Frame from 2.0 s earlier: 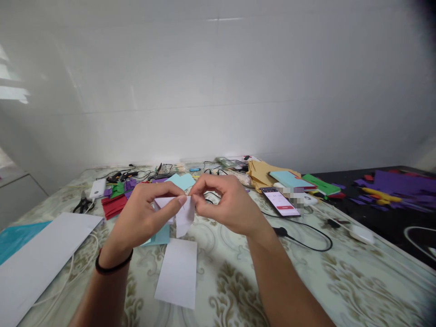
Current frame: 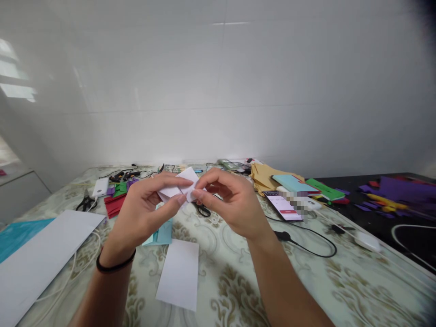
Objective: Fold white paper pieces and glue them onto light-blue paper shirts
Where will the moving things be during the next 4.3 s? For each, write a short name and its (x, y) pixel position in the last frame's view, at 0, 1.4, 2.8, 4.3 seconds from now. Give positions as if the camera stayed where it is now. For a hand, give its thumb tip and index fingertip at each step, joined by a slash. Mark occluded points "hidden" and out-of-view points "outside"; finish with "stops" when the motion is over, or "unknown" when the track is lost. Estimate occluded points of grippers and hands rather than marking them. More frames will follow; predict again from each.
small folded white paper piece: (183, 185) (180, 184) (181, 191) (188, 203)
left hand: (186, 194)/(195, 184) (183, 188)/(180, 176) (188, 190)/(185, 184) (193, 195)/(192, 200)
right hand: (191, 191)/(197, 193) (192, 187)/(197, 192) (188, 196)/(195, 196) (193, 199)/(198, 210)

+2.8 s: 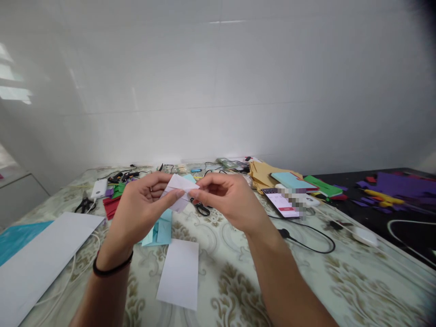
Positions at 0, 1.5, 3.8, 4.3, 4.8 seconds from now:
small folded white paper piece: (179, 191) (186, 203) (202, 270) stops
black and orange hot glue gun: (283, 233) (283, 233) (283, 233) (253, 246) (209, 249)
left hand: (185, 190)/(182, 184) (190, 194)/(189, 200) unknown
right hand: (185, 196)/(193, 196) (190, 199)/(196, 209) (284, 240)/(270, 218) (270, 236)/(265, 222) (247, 213)/(252, 218)

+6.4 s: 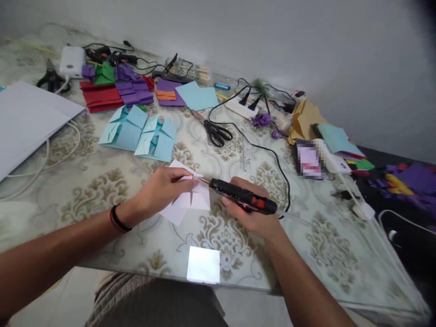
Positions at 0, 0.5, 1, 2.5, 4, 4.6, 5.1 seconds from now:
small folded white paper piece: (195, 193) (195, 194) (195, 193) (188, 181) (190, 185) stops
black and orange hot glue gun: (242, 196) (238, 196) (238, 195) (237, 191) (234, 192) (229, 194) (234, 192)
left hand: (197, 181)/(195, 190) (198, 183)/(196, 191) (197, 184)/(194, 191) (192, 171)/(185, 181) (192, 174)/(191, 174) (190, 174)/(189, 178) (189, 174)/(189, 178)

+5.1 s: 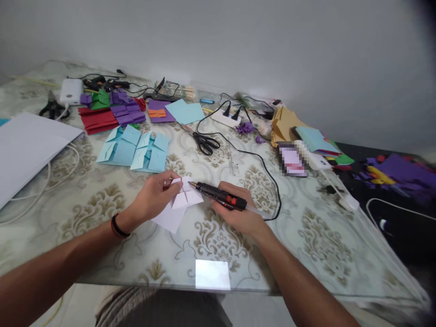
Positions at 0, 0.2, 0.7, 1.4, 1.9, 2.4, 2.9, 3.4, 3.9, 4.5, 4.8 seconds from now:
small folded white paper piece: (187, 193) (187, 193) (186, 193) (181, 190) (184, 194) (192, 208) (196, 214) (193, 210) (193, 215) stops
black and orange hot glue gun: (221, 196) (222, 196) (223, 196) (237, 184) (226, 186) stops
left hand: (182, 184)/(182, 188) (181, 184)/(181, 188) (180, 182)/(180, 186) (179, 180)/(178, 184) (185, 184)/(184, 185) (193, 197)/(196, 196) (197, 205)/(199, 205) (194, 200)/(194, 200) (195, 208)/(195, 215) (197, 212)/(190, 218) (196, 212)/(189, 217)
right hand: (212, 199)/(223, 207) (212, 199)/(222, 205) (211, 198)/(224, 206) (222, 190)/(229, 196) (232, 187)/(229, 175) (207, 207)/(198, 195) (204, 205)/(200, 206) (201, 206)/(199, 200) (199, 207)/(203, 214) (201, 206)/(204, 214) (196, 211)/(200, 215)

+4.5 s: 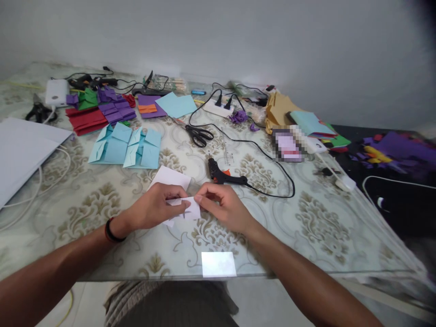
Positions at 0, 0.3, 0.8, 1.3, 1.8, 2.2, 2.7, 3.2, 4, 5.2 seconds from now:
small folded white paper piece: (186, 208) (185, 207) (186, 209) (189, 208) (186, 212) (186, 212) (186, 195) (188, 197) (186, 201) (183, 203)
black and orange hot glue gun: (222, 174) (222, 174) (222, 174) (222, 174) (222, 174) (222, 174) (222, 174) (222, 174) (221, 175) (211, 195)
left hand: (191, 204)/(185, 211) (190, 204)/(184, 210) (189, 204)/(184, 214) (191, 208)/(182, 216) (187, 205)/(184, 216) (186, 207)/(186, 215) (185, 191)/(186, 199) (189, 196)/(183, 207) (186, 188)/(179, 192) (182, 195)/(183, 186)
right hand: (194, 197)/(198, 205) (189, 203)/(195, 207) (191, 205)/(196, 210) (192, 204)/(196, 211) (193, 203)/(198, 209) (194, 203)/(200, 209) (191, 197)/(196, 201) (191, 202)/(192, 184) (228, 177)/(227, 164) (206, 199)/(210, 203)

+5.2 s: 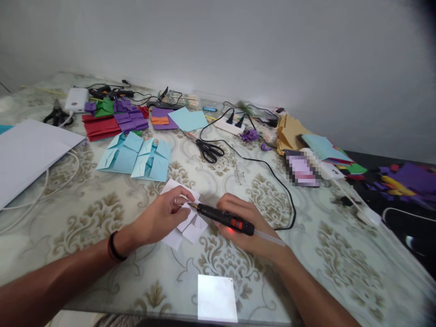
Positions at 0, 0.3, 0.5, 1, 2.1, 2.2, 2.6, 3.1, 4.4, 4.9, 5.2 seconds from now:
small folded white paper piece: (192, 223) (192, 223) (192, 223) (192, 223) (190, 216) (190, 215) (189, 213) (186, 208) stops
black and orange hot glue gun: (225, 218) (223, 218) (224, 217) (225, 216) (231, 213) (231, 213) (232, 212) (233, 212) (228, 215) (229, 213) (237, 204)
left hand: (192, 214)/(193, 204) (193, 214)/(193, 204) (193, 214)/(194, 206) (193, 212)/(195, 206) (190, 204)/(191, 200) (189, 202)/(191, 198) (188, 200)/(191, 194) (188, 197)/(187, 188) (189, 199)/(190, 190) (188, 197)/(188, 189) (187, 195)/(187, 187)
right hand: (218, 222)/(223, 227) (220, 223)/(226, 227) (220, 223)/(227, 227) (221, 223)/(230, 226) (226, 217)/(237, 222) (226, 217)/(238, 221) (227, 216)/(239, 221) (227, 216)/(239, 221) (222, 219)/(232, 224) (221, 215)/(231, 221) (224, 206)/(235, 212)

